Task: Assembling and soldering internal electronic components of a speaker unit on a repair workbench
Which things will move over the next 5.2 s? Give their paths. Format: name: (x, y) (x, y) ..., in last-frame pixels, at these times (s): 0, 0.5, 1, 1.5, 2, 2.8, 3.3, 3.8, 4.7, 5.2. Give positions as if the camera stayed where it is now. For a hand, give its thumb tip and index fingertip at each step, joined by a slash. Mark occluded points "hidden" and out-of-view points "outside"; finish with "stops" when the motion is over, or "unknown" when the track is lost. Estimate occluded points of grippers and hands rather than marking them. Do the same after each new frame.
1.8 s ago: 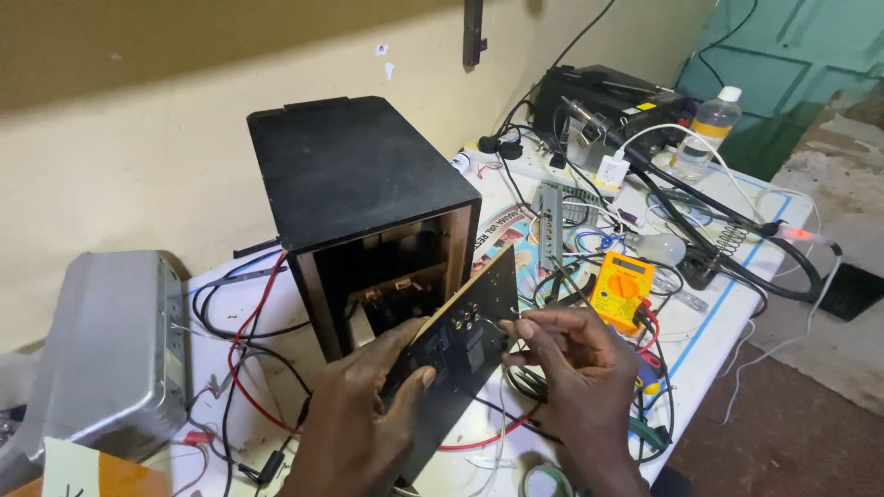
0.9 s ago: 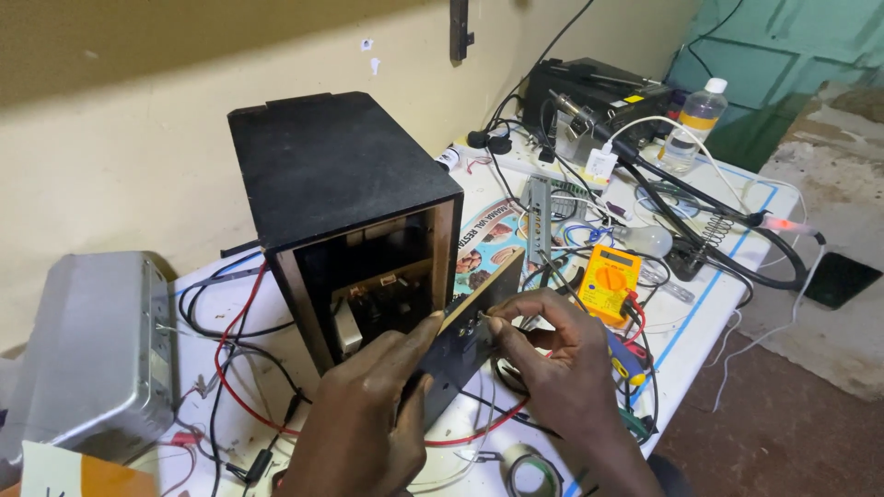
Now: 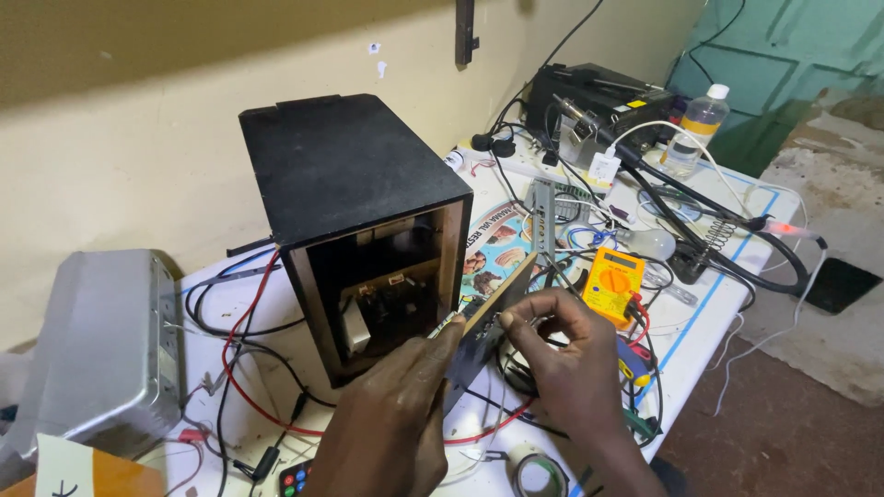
thin grey-white cable: (503, 400) (516, 422) (526, 398) (520, 385) (520, 385) (520, 385) (517, 387) (514, 400) (512, 407) (513, 408)
left hand: (435, 391)/(463, 318) (422, 412)/(471, 320) (445, 412)/(473, 324) (436, 395)/(462, 321) (439, 383)/(457, 308) (438, 390)/(460, 311) (442, 388)/(457, 312) (436, 389)/(458, 308) (480, 420)/(466, 316) (464, 413)/(469, 318)
right hand: (508, 316)/(512, 325) (508, 318)/(508, 321) (505, 326)/(506, 319) (528, 316)/(522, 276) (506, 336)/(510, 317) (502, 339)/(510, 317) (516, 336)/(516, 326) (497, 325)/(499, 327) (500, 331)/(502, 332) (503, 333)/(504, 333)

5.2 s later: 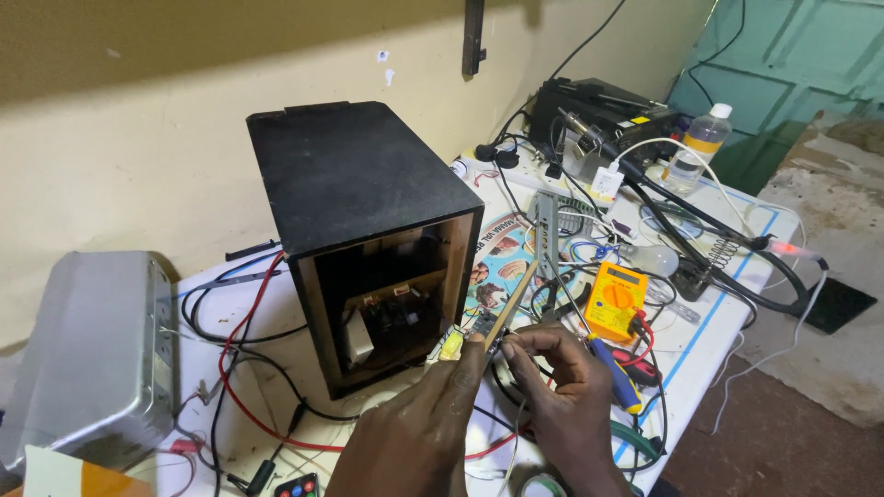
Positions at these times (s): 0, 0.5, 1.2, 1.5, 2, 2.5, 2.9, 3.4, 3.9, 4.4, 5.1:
left hand: (469, 429)/(477, 333) (497, 439)/(476, 335) (491, 436)/(478, 333) (495, 439)/(479, 334) (484, 431)/(478, 332) (479, 433)/(479, 332) (492, 438)/(478, 332) (457, 401)/(478, 370) (453, 387)/(479, 366) (475, 381)/(475, 366) (473, 380)/(470, 359)

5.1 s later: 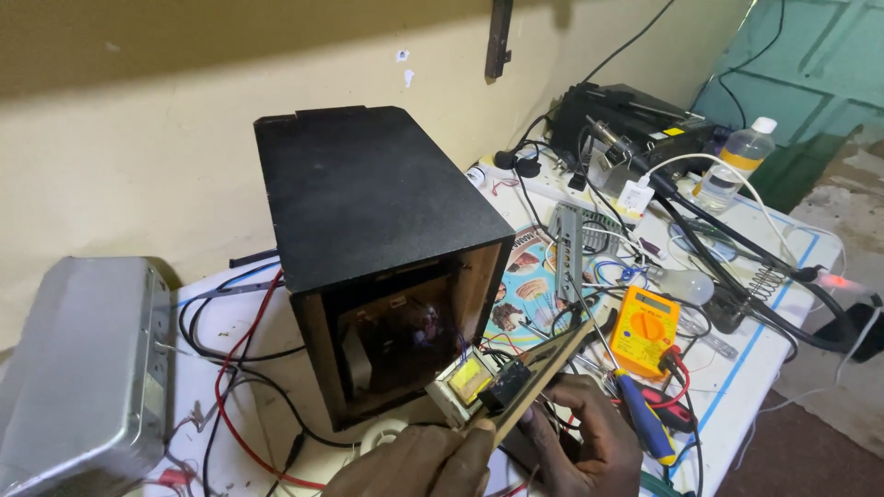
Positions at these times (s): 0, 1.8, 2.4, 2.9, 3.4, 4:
black speaker back panel with transformer: (522, 400) (490, 412) (496, 422) (505, 426) (484, 467) (484, 467)
green-handled needle-nose pliers: (656, 486) (656, 486) (656, 486) (656, 486) (596, 474) (746, 465)
left hand: (490, 450)/(486, 422) outside/(372, 439) outside/(441, 443) (416, 484)/(439, 452) (481, 382)/(472, 413) (487, 358)/(515, 349)
right hand: (526, 401)/(533, 394) (738, 357)/(746, 349) (535, 397)/(522, 350) (535, 388)/(529, 364) outside (766, 486)/(775, 487)

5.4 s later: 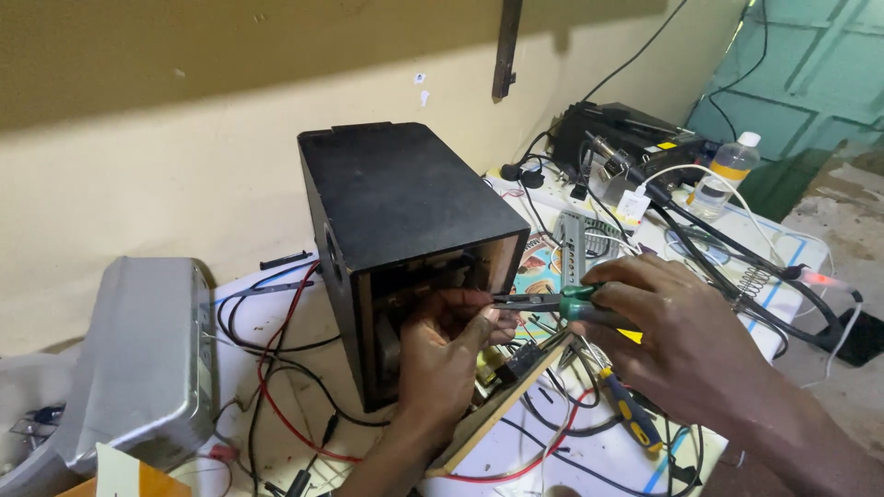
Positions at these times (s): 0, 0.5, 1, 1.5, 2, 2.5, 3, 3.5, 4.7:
green-handled needle-nose pliers: (575, 305) (557, 307) (554, 311) (553, 311) (662, 295) (624, 458) (652, 484) (682, 453) (598, 442)
left hand: (492, 307)/(491, 304) (512, 314)/(514, 318) (516, 314)/(509, 322) (512, 307)/(511, 317) (500, 304)/(499, 303) (524, 320)/(545, 315) (524, 335)/(538, 341) (533, 322)/(541, 321) (522, 324)/(526, 328)
right hand: (573, 330)/(587, 318) (553, 331)/(573, 323) (556, 329)/(584, 326) (533, 335)/(591, 337) (639, 311)/(639, 314) (651, 457)/(637, 455) (669, 479)/(651, 474) (656, 461)/(675, 478) (828, 281)/(830, 274)

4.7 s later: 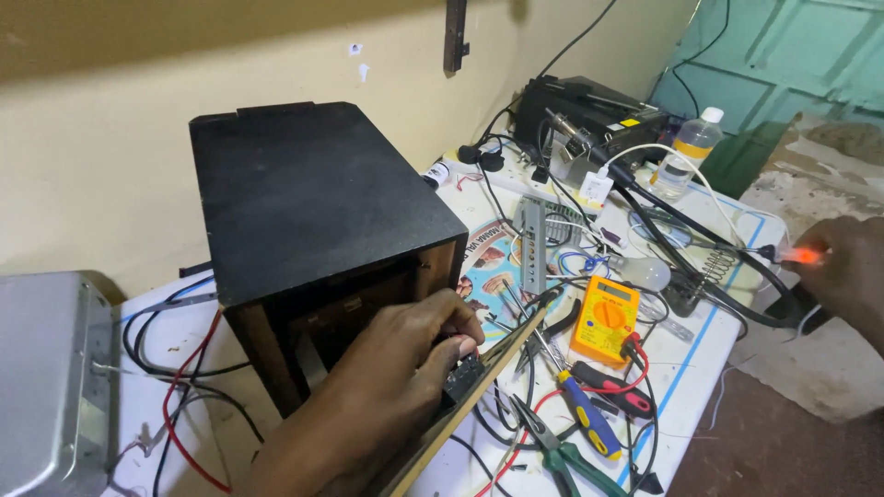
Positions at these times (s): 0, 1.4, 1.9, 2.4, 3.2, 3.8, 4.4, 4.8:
soldering iron with glowing red handle: (772, 253) hidden (618, 318) (593, 313) (584, 316) (631, 268) (547, 284) (589, 256)
left hand: (467, 343)/(472, 347) (464, 346)/(470, 354) (471, 345)/(477, 347) (471, 344)/(475, 351) (468, 345)/(474, 353) (477, 339)/(473, 343) (484, 330)/(483, 339) (464, 308)/(465, 322)

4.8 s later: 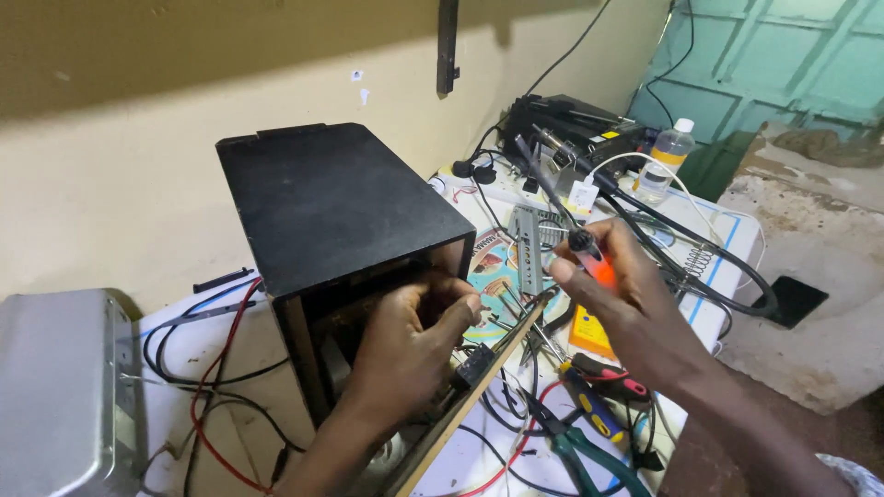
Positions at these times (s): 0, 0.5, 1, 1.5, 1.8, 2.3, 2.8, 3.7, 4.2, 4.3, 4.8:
soldering iron with glowing red handle: (581, 243) (597, 331) (592, 332) (593, 334) (576, 286) (537, 291) (517, 297) (628, 239) (531, 289) (532, 282) (526, 309)
left hand: (474, 298)/(474, 311) (477, 293)/(475, 302) (479, 294)/(477, 306) (480, 295)/(480, 306) (479, 296)/(478, 306) (487, 303)/(485, 310) (489, 306)/(493, 315) (467, 308)/(466, 322) (480, 308)/(481, 318) (480, 311)/(478, 321) (484, 319)/(481, 323)
right hand: (559, 266)/(570, 257) (605, 349)/(599, 313) (595, 351)/(599, 319) (597, 354)/(597, 320) (580, 290)/(562, 306) (499, 305)/(538, 291) (500, 313)/(532, 275) (587, 240)/(595, 230) (491, 304)/(492, 307) (497, 296)/(501, 304) (500, 325)/(517, 295)

